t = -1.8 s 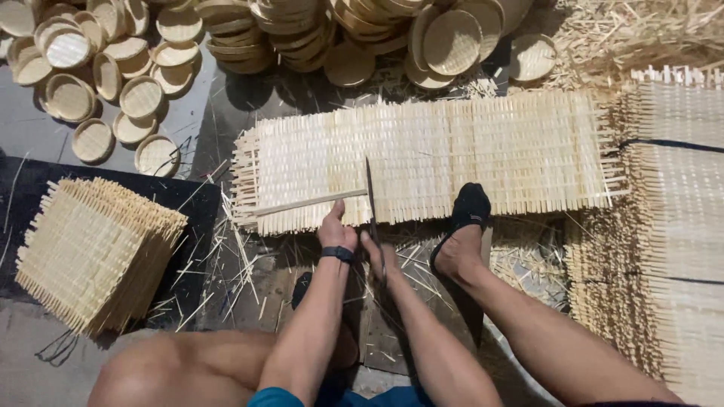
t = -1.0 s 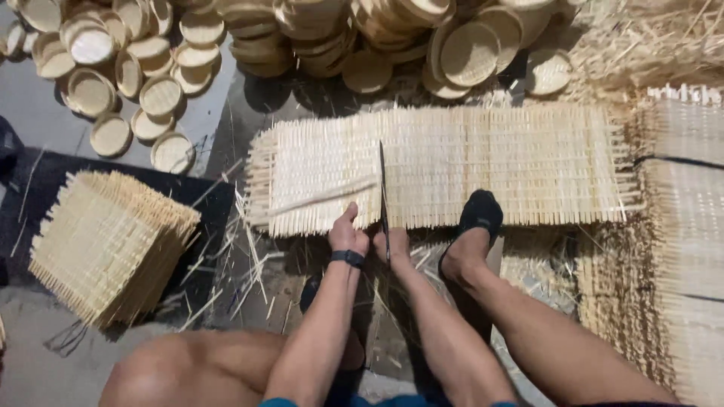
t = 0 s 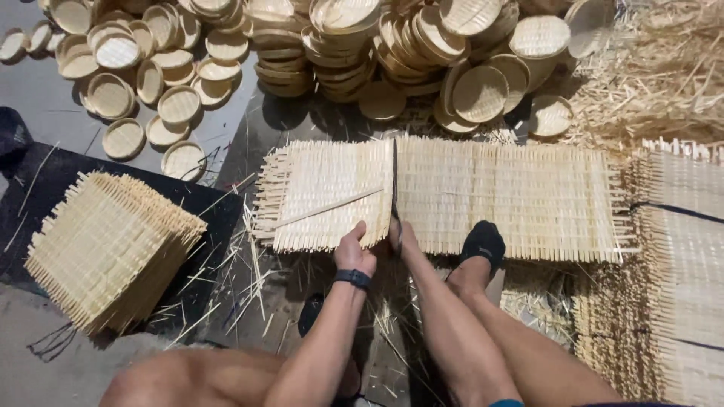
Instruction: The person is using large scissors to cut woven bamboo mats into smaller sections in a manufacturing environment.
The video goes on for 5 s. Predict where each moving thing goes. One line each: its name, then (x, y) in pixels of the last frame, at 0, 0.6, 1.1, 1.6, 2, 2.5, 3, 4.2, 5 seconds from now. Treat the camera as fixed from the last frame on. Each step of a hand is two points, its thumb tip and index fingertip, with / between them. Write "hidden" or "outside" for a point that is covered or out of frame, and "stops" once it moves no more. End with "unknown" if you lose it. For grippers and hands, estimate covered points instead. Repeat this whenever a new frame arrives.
large black scissors: (395, 201) (399, 194) (376, 265) (339, 270) stops
thin bamboo measuring stick: (328, 208) (328, 208) (294, 177) (296, 147) (407, 136) (431, 167) (433, 179) outside (306, 230)
long woven bamboo mat: (452, 198) (501, 187) (501, 187) (501, 187) (501, 187) (501, 187) (501, 187) (472, 89) (377, 208)
square woven bamboo piece: hidden (337, 192) (307, 167) (336, 84) outside (96, 230) (87, 235) stops
left hand: (363, 221)/(361, 220) (359, 222)/(358, 216) (333, 215)/(333, 208) (272, 186)/(267, 180) outside (88, 276)/(82, 276) (222, 220)/(209, 203) (342, 101)/(335, 62) (277, 238)/(274, 221)
right hand: (388, 215)/(387, 226) (388, 205)/(394, 221) (379, 297)/(406, 281) (367, 192)/(371, 189) (413, 208)/(419, 207) (443, 213)/(451, 216) (446, 230)/(449, 224) (638, 265)/(658, 253) (350, 230)/(347, 227)

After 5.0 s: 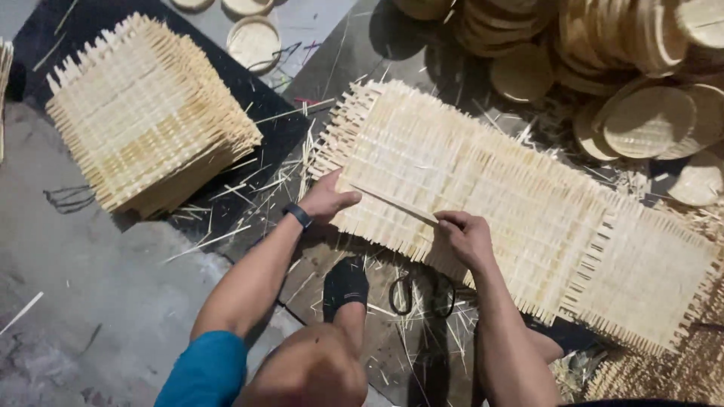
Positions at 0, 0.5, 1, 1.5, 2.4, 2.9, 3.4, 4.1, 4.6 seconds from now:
large black scissors: (422, 283) (422, 283) (422, 283) (432, 305) (447, 280) (448, 279) (447, 287) (458, 267) (469, 254)
thin bamboo measuring stick: (391, 202) (381, 201) (399, 207) (420, 204) (422, 203) (420, 215) stops
long woven bamboo mat: (469, 203) (469, 203) (462, 195) (469, 196) (475, 192) (485, 200) (471, 193) (479, 206) (490, 199)
left hand: (359, 199)/(356, 175) (360, 197)/(359, 176) (357, 187)/(360, 172) (370, 178)/(370, 162) (370, 181)/(370, 165) (399, 230)/(375, 208) (432, 228)/(431, 227) (431, 248)/(433, 246) (439, 248)/(444, 249)
right hand: (444, 225)/(439, 219) (430, 221)/(428, 214) (430, 257)/(440, 257) (421, 336)/(436, 315) (430, 293)/(418, 301) (425, 295)/(423, 304) (430, 297)/(425, 307) (440, 280)/(435, 289) (447, 274)/(443, 277)

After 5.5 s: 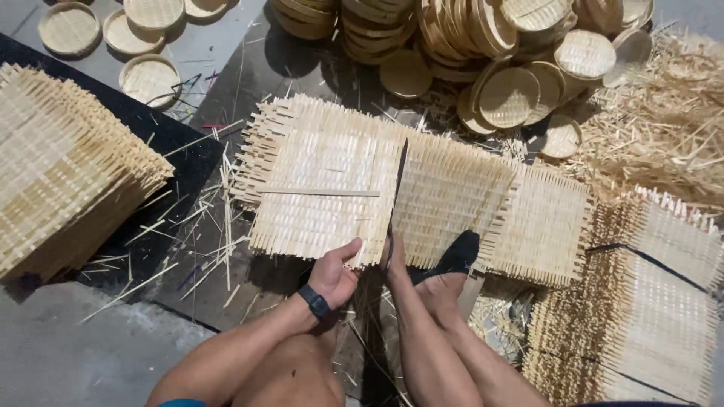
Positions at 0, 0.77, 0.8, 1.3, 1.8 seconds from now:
large black scissors: (395, 206) (392, 310) (393, 310) (390, 328) (386, 349)
thin bamboo measuring stick: (319, 192) (321, 157) (304, 151) hidden hidden
square woven bamboo piece: (328, 183) (337, 177) (339, 175) (404, 199) (417, 205)
left hand: (357, 241)/(367, 238) (350, 250)/(359, 237) (352, 257)/(362, 238) (357, 270)/(381, 271) (395, 281)/(401, 276)
right hand: (378, 229)/(374, 230) (388, 336)/(418, 320) (393, 340)/(418, 325) (443, 237)/(460, 231) (466, 280)/(476, 279)

